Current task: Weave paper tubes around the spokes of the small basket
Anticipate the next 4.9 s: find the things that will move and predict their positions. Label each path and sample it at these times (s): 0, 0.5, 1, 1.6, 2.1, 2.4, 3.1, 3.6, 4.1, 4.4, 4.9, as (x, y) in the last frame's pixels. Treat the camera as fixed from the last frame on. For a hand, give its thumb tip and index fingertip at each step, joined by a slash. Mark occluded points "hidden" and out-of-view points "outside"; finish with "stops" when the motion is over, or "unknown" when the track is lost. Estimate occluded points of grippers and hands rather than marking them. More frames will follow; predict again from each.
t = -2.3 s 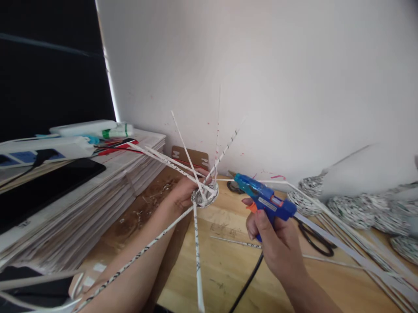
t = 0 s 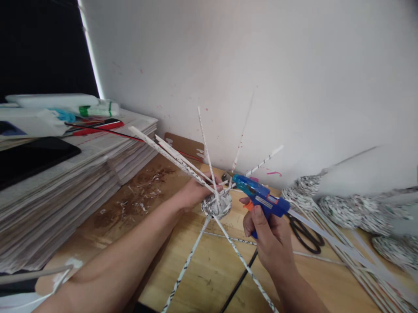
small woven paper basket with spokes: (216, 204) (217, 204) (217, 203) (213, 198) (210, 197) (207, 197) (206, 200) (205, 200) (202, 196) (198, 182) (190, 169)
blue hot glue gun: (261, 197) (266, 196) (273, 198) (264, 196) (261, 196) (257, 197) (256, 198) (255, 198) (264, 197) (262, 198) (225, 201)
left hand: (225, 188)/(220, 186) (228, 187)/(220, 186) (227, 187)/(220, 186) (224, 182)/(218, 182) (221, 181)/(215, 179) (217, 182)/(212, 180) (216, 186)/(213, 186) (214, 187)/(213, 184) (211, 182)/(210, 180) (206, 170)/(203, 167) (191, 156)/(190, 154)
right hand: (254, 206)/(242, 201) (262, 202)/(246, 202) (268, 206)/(251, 204) (258, 206)/(245, 203) (256, 205)/(243, 203) (254, 205)/(243, 205) (253, 205)/(249, 217) (251, 205)/(257, 226) (257, 206)/(255, 214) (273, 200)/(244, 204) (222, 212)/(220, 210)

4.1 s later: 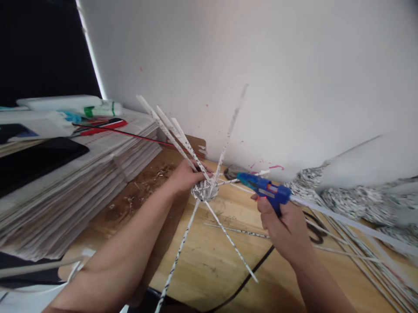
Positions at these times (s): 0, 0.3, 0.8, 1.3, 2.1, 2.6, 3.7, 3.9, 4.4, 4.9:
small woven paper basket with spokes: (205, 190) (201, 177) (192, 165) (194, 168) (216, 193) (218, 197) (210, 193) (212, 195) (212, 198) (212, 202)
blue hot glue gun: (265, 189) (263, 190) (227, 194) (194, 189) (182, 174) stops
long printed paper tube: (313, 246) (313, 246) (313, 246) (313, 246) (313, 246) (313, 246) (330, 234) (344, 225) (348, 221) (344, 215)
left hand: (213, 177)/(212, 174) (208, 164)/(205, 162) (193, 152)/(192, 150) (195, 151)/(194, 151) (222, 180)/(221, 178) (227, 184)/(224, 181) (219, 179)/(216, 174) (221, 181)/(218, 177) (220, 182)/(219, 178) (222, 187)/(221, 181)
right hand: (258, 197)/(257, 205) (274, 190)/(246, 196) (225, 204)/(223, 203) (183, 198)/(188, 188) (235, 185)/(234, 183) (238, 193)/(237, 177) (264, 201)/(261, 201) (266, 194)/(262, 189) (268, 193)/(261, 188) (260, 192)/(253, 190)

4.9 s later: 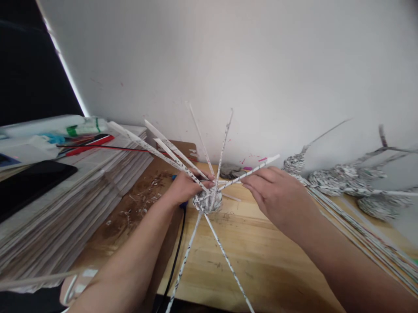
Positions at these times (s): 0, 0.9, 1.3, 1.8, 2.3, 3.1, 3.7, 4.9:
small woven paper basket with spokes: (208, 201) (210, 202) (210, 202) (209, 202) (210, 204) (209, 200) (208, 199) (218, 202)
long printed paper tube: (320, 191) (319, 197) (316, 202) (317, 201) (315, 206) (311, 207) (306, 205) (319, 197)
right hand: (249, 184)/(243, 183) (235, 187)/(233, 182) (238, 186)/(232, 185) (239, 188)/(231, 189) (231, 191)/(226, 185) (229, 185)/(225, 186) (220, 186)/(220, 177) (233, 191)/(232, 199)

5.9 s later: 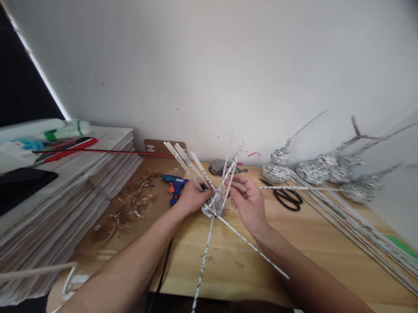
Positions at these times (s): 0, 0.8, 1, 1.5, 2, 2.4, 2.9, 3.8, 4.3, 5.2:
long printed paper tube: (300, 188) (297, 206) (300, 196) (299, 212) (305, 221) (304, 220) (307, 222) (302, 221) (278, 181) (302, 136)
left hand: (215, 192)/(215, 191) (217, 194)/(218, 194) (215, 191)/(216, 190) (217, 192)/(218, 192) (217, 192)/(218, 190) (218, 192)/(217, 190) (218, 193)/(218, 189) (219, 193)/(217, 187) (219, 197)/(220, 190) (222, 198)/(219, 193)
right hand: (228, 186)/(231, 179) (224, 192)/(220, 186) (233, 184)/(233, 186) (232, 184)/(232, 198) (226, 192)/(222, 190) (231, 193)/(224, 196) (230, 193)/(225, 196) (232, 195)/(226, 194) (230, 194)/(224, 190) (257, 170)/(254, 174)

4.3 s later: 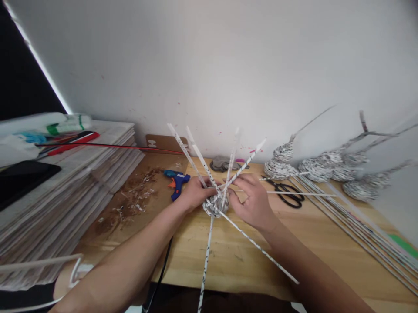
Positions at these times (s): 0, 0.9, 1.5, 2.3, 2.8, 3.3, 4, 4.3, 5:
long printed paper tube: (281, 177) (307, 131) (308, 161) (298, 188) (302, 188) (303, 190) (300, 185) (299, 194) (288, 196)
left hand: (221, 192)/(221, 186) (224, 194)/(220, 188) (216, 184)/(215, 183) (215, 185)/(216, 182) (218, 187)/(217, 188) (217, 184)/(218, 178) (217, 188)/(223, 183) (220, 187)/(221, 181) (218, 187)/(217, 177)
right hand: (231, 189)/(226, 185) (259, 166)/(256, 170) (226, 185)/(229, 184) (230, 182)/(229, 185) (224, 184)/(222, 187) (224, 185)/(224, 186) (221, 187)/(221, 192) (222, 188)/(225, 190) (220, 189)/(221, 188)

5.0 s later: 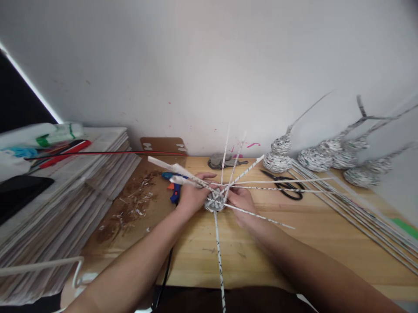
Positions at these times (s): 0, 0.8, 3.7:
small woven paper basket with spokes: (215, 201) (217, 202) (223, 205)
long printed paper tube: (287, 190) (299, 198) (310, 217)
left hand: (217, 186)/(215, 176) (219, 186)/(220, 185) (218, 193)/(221, 191)

